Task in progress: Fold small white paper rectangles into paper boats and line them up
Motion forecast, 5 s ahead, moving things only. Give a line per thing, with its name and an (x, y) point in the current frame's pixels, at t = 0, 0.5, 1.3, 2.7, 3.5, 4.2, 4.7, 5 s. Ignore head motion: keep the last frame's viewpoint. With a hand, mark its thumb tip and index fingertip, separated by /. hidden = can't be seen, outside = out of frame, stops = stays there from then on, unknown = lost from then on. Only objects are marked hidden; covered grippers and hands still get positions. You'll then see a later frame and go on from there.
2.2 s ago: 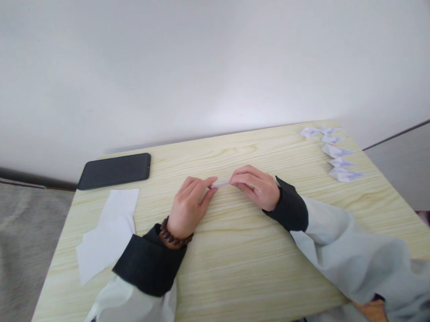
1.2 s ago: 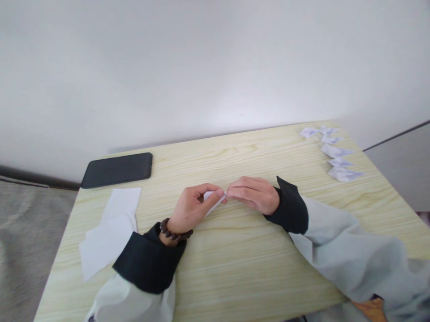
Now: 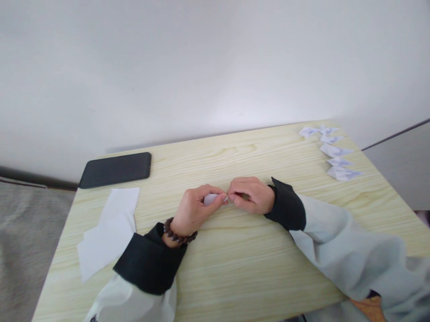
small folded white paper: (213, 199) (222, 181) (226, 184) (222, 187) (222, 189) (224, 186) (222, 180) (221, 179)
left hand: (226, 197)/(226, 200) (218, 188)/(216, 180) (217, 191)/(222, 186) (214, 189)/(216, 189) (215, 190)/(217, 189) (216, 189)/(216, 187) (214, 189)/(212, 189) (211, 186)/(208, 186)
right hand: (232, 197)/(233, 204) (233, 183)/(232, 184) (232, 188)/(230, 186) (229, 192)/(223, 189) (231, 192)/(221, 191) (231, 189)/(222, 186) (229, 185)/(229, 183) (233, 179)/(227, 181)

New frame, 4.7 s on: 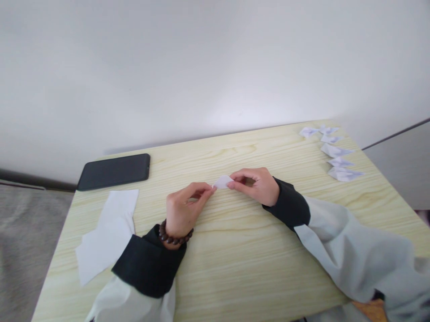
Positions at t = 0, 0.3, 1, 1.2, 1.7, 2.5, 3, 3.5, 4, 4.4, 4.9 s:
small folded white paper: (222, 182) (221, 180) (220, 180) (221, 182) (219, 183) (219, 188) (218, 192) (220, 186) stops
left hand: (214, 191)/(212, 190) (210, 188)/(208, 187) (213, 184)/(214, 185) (218, 191)/(216, 189) (218, 191)/(215, 191) (218, 192)/(220, 201) (220, 195)/(219, 209) (223, 199)/(220, 178) (221, 197)/(217, 182) stops
right hand: (229, 186)/(229, 184) (233, 180)/(227, 182) (233, 180)/(228, 178) (233, 181)/(229, 180) (230, 183)/(228, 181) (228, 186)/(228, 190) (227, 193)/(227, 195) (230, 186)/(230, 187) (229, 192)/(229, 192) (231, 189)/(233, 193) (228, 192)/(224, 190)

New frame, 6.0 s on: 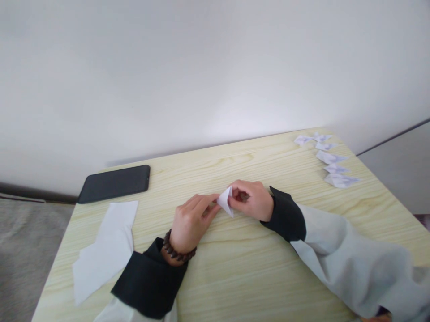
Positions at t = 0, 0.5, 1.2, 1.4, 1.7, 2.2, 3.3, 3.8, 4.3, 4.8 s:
small folded white paper: (226, 200) (223, 207) (220, 207) (221, 207) (222, 208) (222, 207) (225, 208) (223, 207) (228, 213) (225, 210)
left hand: (219, 206)/(219, 199) (223, 201)/(229, 201) (217, 199)/(222, 197) (218, 200)/(222, 198) (220, 201)/(223, 199) (219, 203)/(224, 199) (225, 210)/(226, 210) (229, 214)/(228, 214) (228, 213)/(230, 221) (231, 214)/(230, 217)
right hand: (228, 198)/(232, 200) (223, 211)/(226, 208) (232, 202)/(224, 203) (233, 201)/(224, 203) (231, 203)/(228, 202) (227, 203)/(233, 209) (228, 201)/(232, 208) (228, 202)/(232, 209) (225, 204)/(228, 209) (227, 201)/(227, 206)

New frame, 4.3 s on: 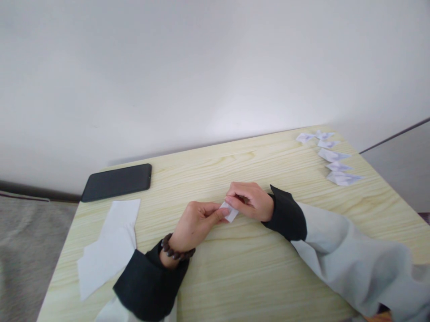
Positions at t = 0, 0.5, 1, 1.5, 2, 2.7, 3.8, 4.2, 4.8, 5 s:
small folded white paper: (229, 211) (227, 208) (228, 210) (224, 205) (219, 197) (220, 207) (219, 198) (221, 196) (224, 200) (224, 200)
left hand: (230, 211)/(232, 219) (232, 212)/(231, 215) (232, 212)/(231, 220) (230, 207)/(230, 212) (221, 197)/(223, 206) (220, 199)/(221, 201) (225, 205)/(224, 203) (220, 205)/(218, 191) (218, 206)/(223, 202) (221, 209)/(223, 202)
right hand: (227, 202)/(230, 207) (228, 199)/(229, 204) (227, 200)/(229, 205) (227, 201)/(228, 203) (227, 198)/(229, 202) (226, 204)/(231, 209) (229, 197)/(231, 204) (228, 193)/(232, 201) (232, 205)/(227, 199) (234, 207)/(225, 199)

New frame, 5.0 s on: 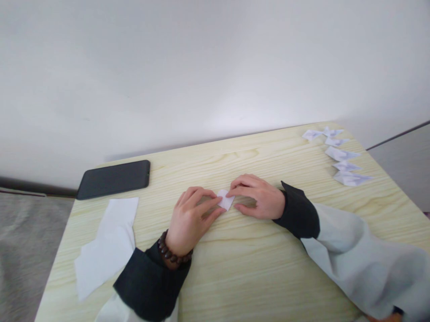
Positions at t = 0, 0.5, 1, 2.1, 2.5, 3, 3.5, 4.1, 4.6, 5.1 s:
small folded white paper: (226, 199) (225, 197) (226, 199) (223, 197) (222, 196) (216, 191) (211, 177) (214, 181) stops
left hand: (223, 208)/(225, 201) (220, 205)/(222, 203) (219, 202)/(222, 202) (218, 197)/(216, 197) (216, 195)/(216, 189) (211, 189)/(210, 183) (207, 176)/(206, 172) (209, 176)/(212, 179) (211, 183)/(211, 183) (211, 181)/(212, 178)
right hand: (236, 206)/(227, 198) (233, 205)/(229, 200) (230, 197)/(233, 198) (224, 191)/(229, 192) (224, 191)/(227, 188) (223, 190)/(224, 185) (217, 173)/(218, 175) (217, 175)/(219, 180) (216, 177)/(220, 185) (215, 179)/(224, 189)

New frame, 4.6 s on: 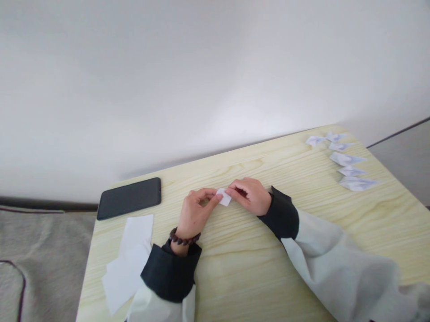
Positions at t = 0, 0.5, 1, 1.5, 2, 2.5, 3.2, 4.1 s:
small folded white paper: (224, 197) (222, 196) (222, 201) (223, 196) (220, 196) (220, 194) (222, 193) (219, 188)
right hand: (226, 191)/(229, 196) (225, 193)/(233, 200) (225, 196)/(237, 203) (228, 192)/(233, 201) (227, 195)/(230, 200) (227, 192)/(230, 197) (228, 190)/(229, 191) (227, 192)/(228, 189)

